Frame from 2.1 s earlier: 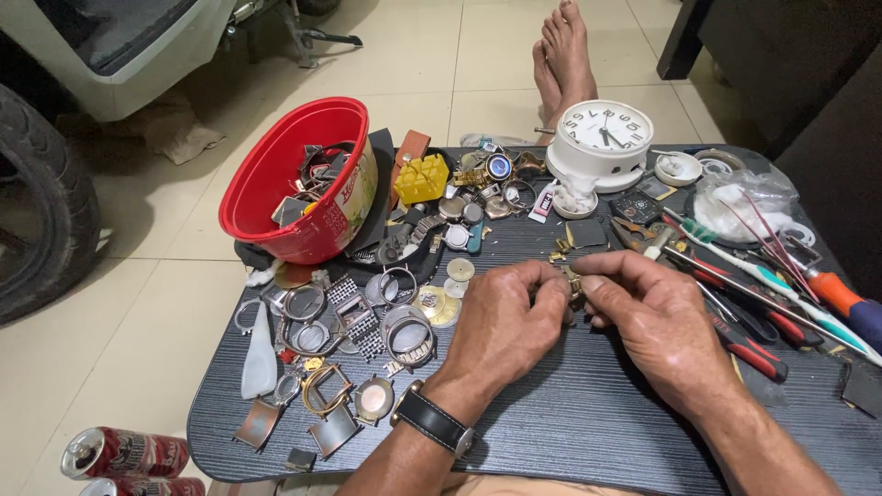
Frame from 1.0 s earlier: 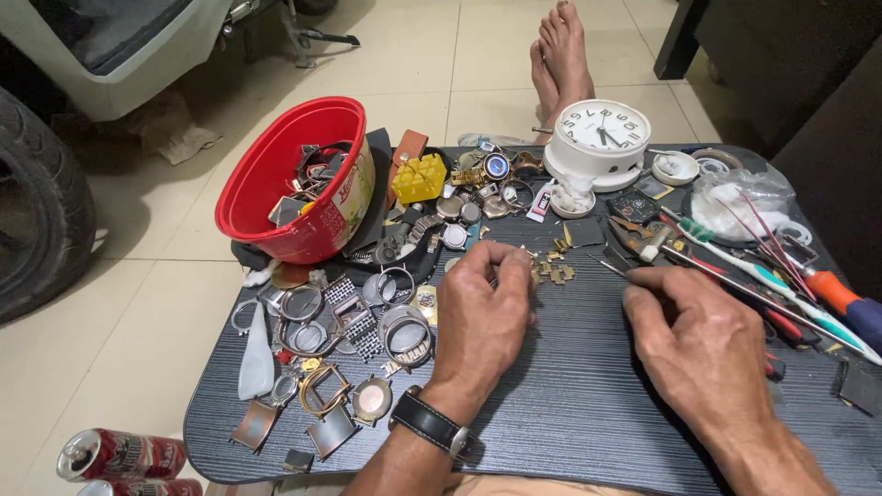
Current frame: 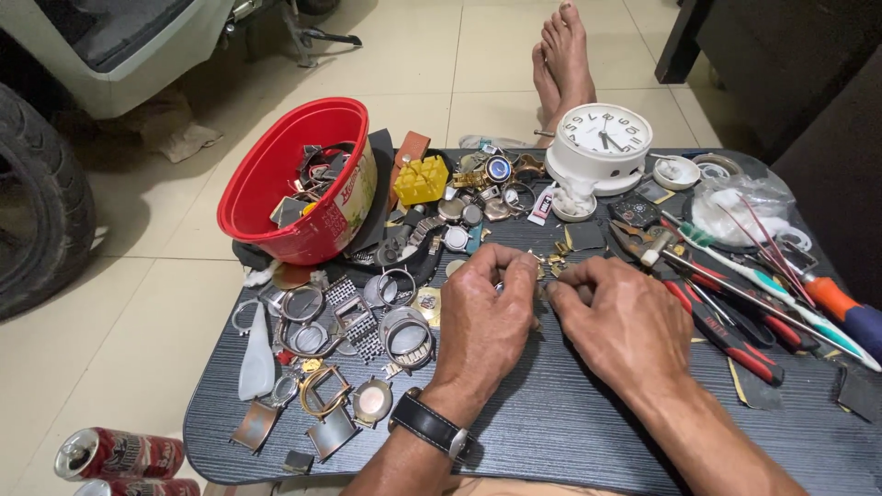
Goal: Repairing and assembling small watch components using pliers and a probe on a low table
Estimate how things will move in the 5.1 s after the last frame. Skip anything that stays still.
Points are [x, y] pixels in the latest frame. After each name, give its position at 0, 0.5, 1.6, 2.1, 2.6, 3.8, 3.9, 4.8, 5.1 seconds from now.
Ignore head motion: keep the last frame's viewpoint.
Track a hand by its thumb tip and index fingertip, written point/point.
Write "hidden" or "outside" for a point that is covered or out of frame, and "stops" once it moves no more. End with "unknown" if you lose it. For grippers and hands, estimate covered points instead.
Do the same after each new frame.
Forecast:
gold metal-band wristwatch: [537, 287] [542, 291] [565, 301] [554, 289] [554, 288] [552, 303] [552, 304] [546, 315] [557, 308]
left hand: [521, 264]/[535, 277] [526, 267]/[538, 279] [556, 280]/[560, 287] [539, 266]/[546, 279] [547, 261]/[551, 267] [544, 272]/[556, 283] [546, 273]/[556, 283] [555, 280]/[554, 297] [558, 284]/[557, 291]
right hand: [567, 296]/[568, 293] [585, 290]/[579, 288] [575, 283]/[562, 270] [574, 283]/[555, 274] [571, 283]/[566, 268] [556, 283]/[556, 263] [565, 277]/[560, 265] [565, 302]/[559, 306] [573, 293]/[569, 305]

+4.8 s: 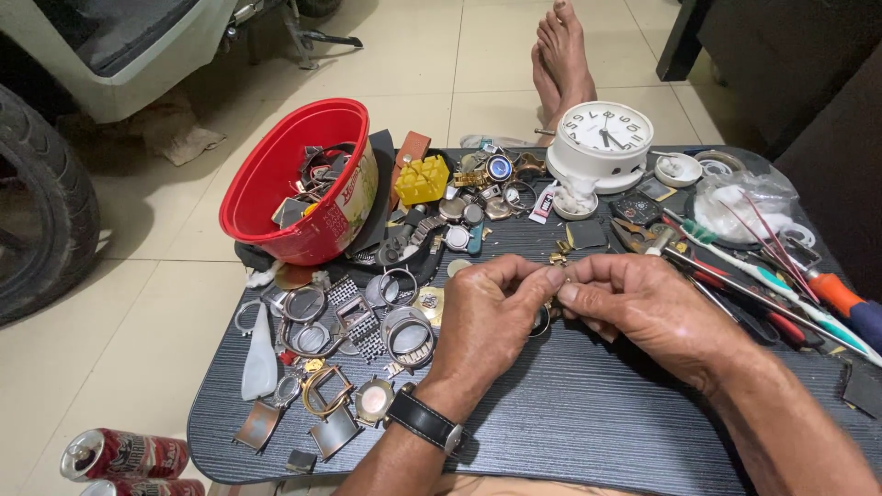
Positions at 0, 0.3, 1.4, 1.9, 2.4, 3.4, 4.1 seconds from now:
gold metal-band wristwatch: [546, 311] [556, 305] [551, 313] [542, 324] [554, 291] stops
left hand: [553, 277]/[553, 294] [557, 281]/[556, 287] [551, 290]/[546, 295] [558, 299]/[547, 310] [545, 280]/[546, 292] [545, 266]/[550, 282] [549, 268]/[551, 288]
right hand: [565, 299]/[558, 303] [572, 290]/[568, 302] [572, 299]/[553, 300] [577, 308]/[570, 317] [572, 295]/[573, 286] [572, 284]/[582, 258] [576, 284]/[582, 265]

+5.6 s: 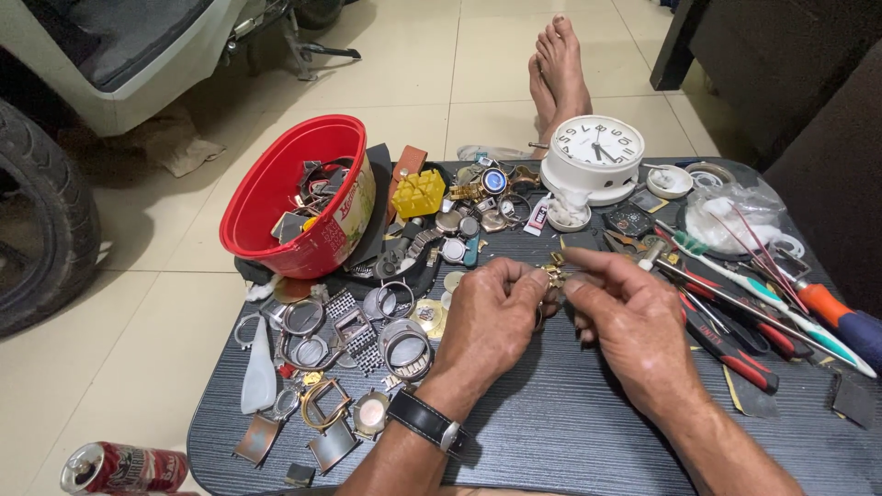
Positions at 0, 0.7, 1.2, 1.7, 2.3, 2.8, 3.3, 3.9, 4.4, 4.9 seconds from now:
gold metal-band wristwatch: [549, 289] [541, 295] [543, 294] [542, 294] [541, 293] [543, 293] [543, 294] [547, 293] [544, 294] [538, 306]
right hand: [569, 294]/[565, 257] [553, 300]/[551, 296] [559, 291]/[554, 284] [558, 288]/[554, 283] [560, 289]/[555, 288] [558, 287]/[553, 285] [554, 291]/[552, 289] [561, 297]/[555, 291] [556, 295]/[551, 293] [557, 307]/[552, 305]

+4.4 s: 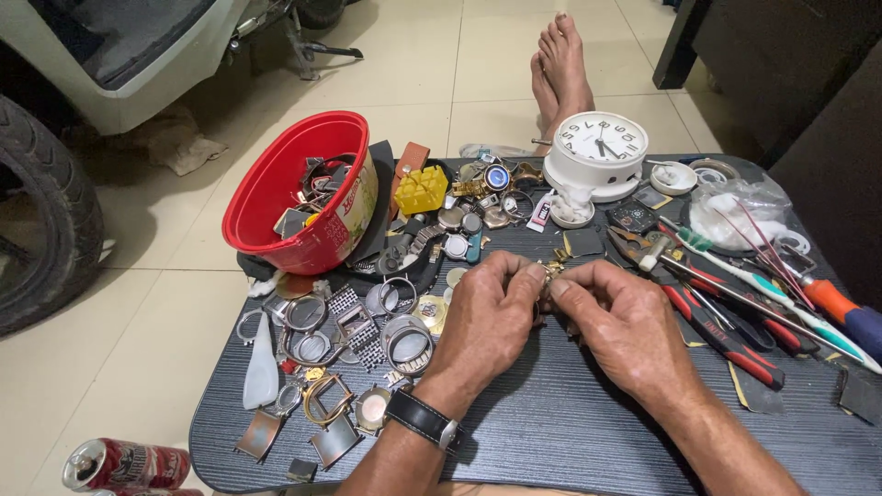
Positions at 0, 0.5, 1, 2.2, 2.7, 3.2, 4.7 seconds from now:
left hand: [534, 272]/[539, 288] [538, 276]/[540, 294] [535, 273]/[539, 295] [538, 276]/[539, 298] [532, 270]/[537, 289] [531, 271]/[533, 292] [551, 304]/[559, 300]
right hand: [558, 290]/[553, 289] [558, 302]/[554, 300] [563, 297]/[552, 295] [572, 276]/[560, 285] [567, 288]/[559, 296] [562, 291]/[557, 297] [567, 297]/[557, 289]

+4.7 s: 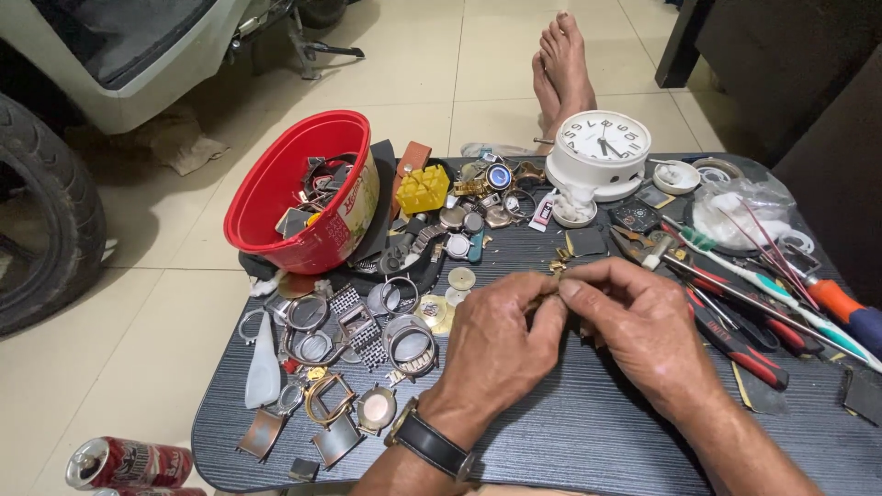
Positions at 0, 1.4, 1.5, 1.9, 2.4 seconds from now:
gold metal-band wristwatch: [554, 287] [545, 305] stops
small metal watchmaker's hammer: [712, 281] [594, 288] [596, 284] [588, 296] [599, 285]
left hand: [554, 303]/[562, 300] [555, 313]/[549, 309] stops
right hand: [570, 296]/[560, 288] [607, 311]/[609, 294] [611, 310]/[614, 293] [604, 316]/[603, 303] [613, 307]/[612, 292]

